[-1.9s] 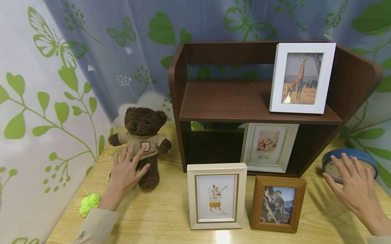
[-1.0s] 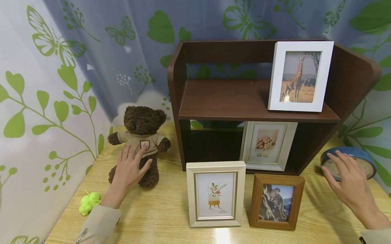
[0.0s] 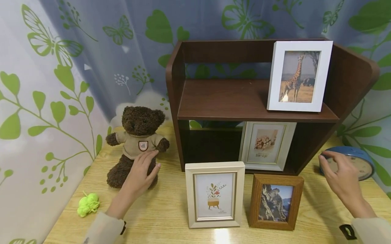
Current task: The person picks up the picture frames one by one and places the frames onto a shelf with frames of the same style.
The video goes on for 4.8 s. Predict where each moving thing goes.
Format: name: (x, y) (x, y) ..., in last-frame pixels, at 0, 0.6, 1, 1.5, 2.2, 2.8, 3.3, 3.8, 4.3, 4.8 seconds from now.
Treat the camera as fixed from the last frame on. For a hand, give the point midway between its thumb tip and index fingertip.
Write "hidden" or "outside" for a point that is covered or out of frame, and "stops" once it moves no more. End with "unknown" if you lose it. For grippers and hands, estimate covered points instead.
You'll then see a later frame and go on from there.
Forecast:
cream picture frame with potted plant print: (214, 195) (214, 195) (214, 195) (214, 195) (214, 195) (214, 196) (214, 196) (216, 193) (215, 182) (213, 167)
left hand: (161, 156) (173, 165) (181, 171) (188, 180) (192, 186) (191, 187) (191, 186) (192, 185) (192, 175) (192, 162)
right hand: (315, 153) (312, 150) (308, 150) stops

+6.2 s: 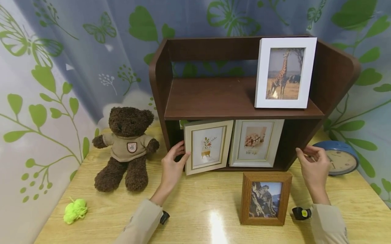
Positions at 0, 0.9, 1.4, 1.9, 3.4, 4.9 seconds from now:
left hand: (188, 146) (187, 139) (187, 135) (187, 134) (187, 138) (236, 178)

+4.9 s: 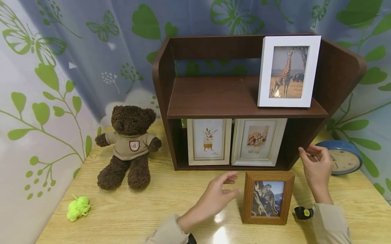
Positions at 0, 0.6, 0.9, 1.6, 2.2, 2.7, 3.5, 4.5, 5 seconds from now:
brown wooden picture frame with leopard photo: (268, 198) (268, 198) (268, 197) (268, 198) (267, 197) (265, 191) (255, 170) (245, 150) (237, 134)
left hand: (238, 177) (245, 187) (247, 191) (246, 190) (246, 190) (243, 185) (230, 168) (219, 150) (210, 135)

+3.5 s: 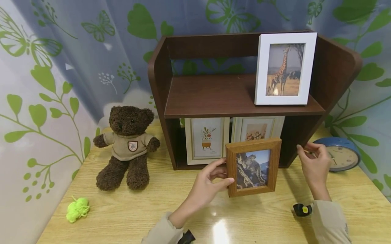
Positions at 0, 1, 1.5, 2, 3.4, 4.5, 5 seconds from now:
brown wooden picture frame with leopard photo: (253, 168) (243, 148) (235, 132) (226, 111) (221, 73) (218, 71) (218, 71)
left hand: (228, 166) (217, 149) (207, 134) (196, 115) (196, 76) (195, 73) (195, 83)

